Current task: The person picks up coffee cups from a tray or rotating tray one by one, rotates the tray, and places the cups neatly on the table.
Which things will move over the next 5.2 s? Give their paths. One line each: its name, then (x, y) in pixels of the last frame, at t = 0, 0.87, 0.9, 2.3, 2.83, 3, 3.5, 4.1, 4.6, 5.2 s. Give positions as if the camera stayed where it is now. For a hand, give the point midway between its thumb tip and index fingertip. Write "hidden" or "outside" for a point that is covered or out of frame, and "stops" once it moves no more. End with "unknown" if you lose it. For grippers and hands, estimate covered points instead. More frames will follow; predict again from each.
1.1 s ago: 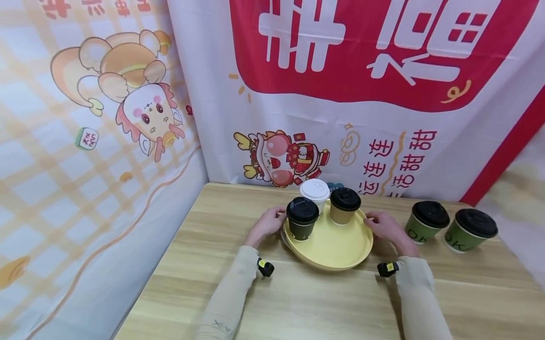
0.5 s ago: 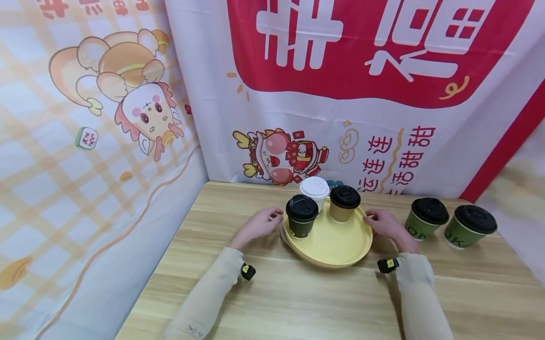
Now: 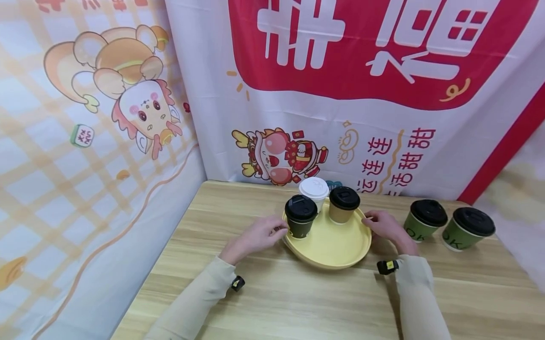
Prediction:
brown coffee cup with black lid: (343, 205) (343, 205) (343, 205) (348, 209) (349, 210) (349, 210) (349, 210) (350, 210) (352, 214) (354, 219)
white coffee cup with white lid: (314, 193) (314, 193) (314, 193) (320, 193) (322, 194) (322, 194) (322, 194) (323, 194) (327, 195) (333, 197)
dark olive coffee cup with black lid: (301, 215) (301, 215) (301, 215) (300, 209) (301, 207) (301, 207) (301, 207) (301, 207) (302, 204) (305, 200)
left hand: (284, 230) (300, 248) (300, 248) (290, 244) (295, 246) (304, 248) (311, 255) (305, 259) (293, 255) (289, 246)

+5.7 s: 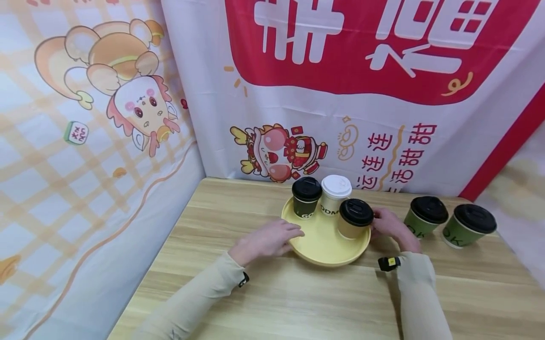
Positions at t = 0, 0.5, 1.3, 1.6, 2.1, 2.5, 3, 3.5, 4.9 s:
left hand: (295, 241) (319, 250) (315, 260) (311, 258) (298, 253) (296, 251) (289, 218) (279, 204) (282, 208)
right hand: (362, 220) (363, 222) (363, 220) (362, 219) (360, 220) (360, 219) (359, 219) (359, 218) (372, 204)

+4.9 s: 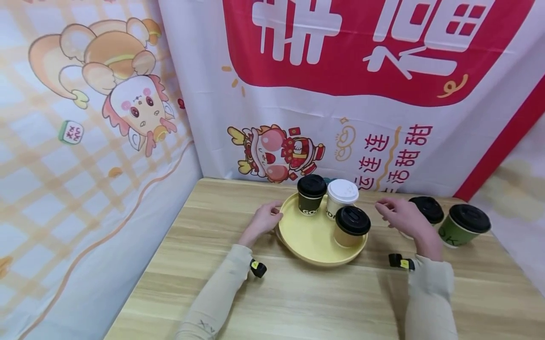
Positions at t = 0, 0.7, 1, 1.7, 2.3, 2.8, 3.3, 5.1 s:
brown coffee cup with black lid: (351, 227) (348, 227) (348, 227) (348, 228) (349, 229) (356, 224) (402, 223) hidden
right hand: (369, 205) (338, 209) (338, 212) (337, 217) (338, 217) (350, 209) (401, 206) unknown

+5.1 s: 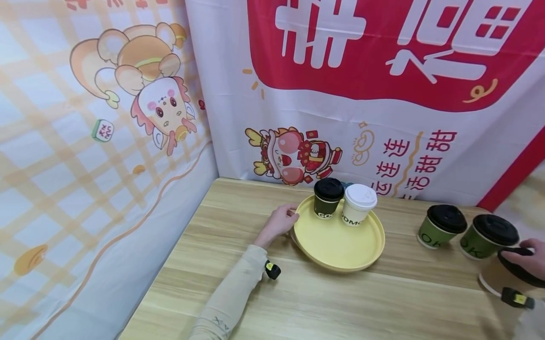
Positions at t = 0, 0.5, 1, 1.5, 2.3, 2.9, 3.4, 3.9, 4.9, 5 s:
left hand: (295, 211) (294, 210) (293, 210) (293, 210) (293, 211) (294, 211) (294, 211) (293, 211) (302, 214) (305, 219)

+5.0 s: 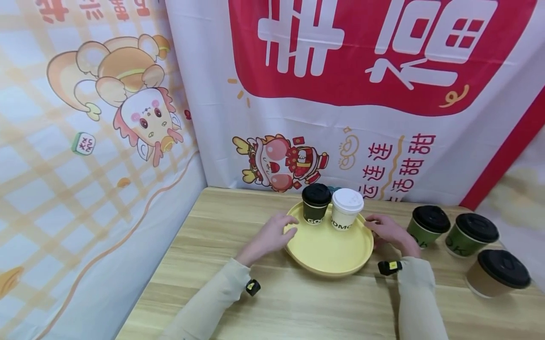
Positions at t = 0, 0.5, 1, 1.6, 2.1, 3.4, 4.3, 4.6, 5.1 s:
white coffee cup with white lid: (346, 209) (346, 209) (346, 209) (346, 209) (351, 212) (352, 214) (355, 218) (357, 221) (359, 228)
dark olive coffee cup with black lid: (316, 203) (316, 203) (316, 203) (316, 203) (321, 202) (323, 202) (328, 203) (332, 203) (338, 205)
left hand: (293, 225) (305, 247) (308, 263) (305, 267) (297, 261) (329, 271) (320, 271) (311, 268) (301, 263)

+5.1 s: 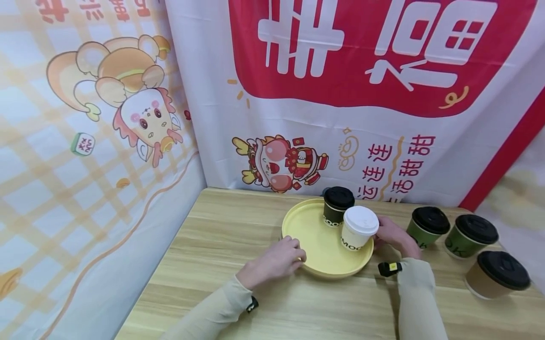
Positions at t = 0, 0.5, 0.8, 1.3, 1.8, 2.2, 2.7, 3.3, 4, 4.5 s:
dark olive coffee cup with black lid: (337, 206) (338, 206) (338, 206) (338, 206) (343, 207) (347, 208) stops
left hand: (300, 264) (312, 268) (322, 269) (324, 272) (313, 269) (306, 266) (304, 253) (287, 211) (284, 213) (283, 216)
right hand: (361, 227) (360, 227) (360, 226) (360, 226) (359, 228) (359, 228) (360, 228) (360, 228) (360, 228) (370, 217)

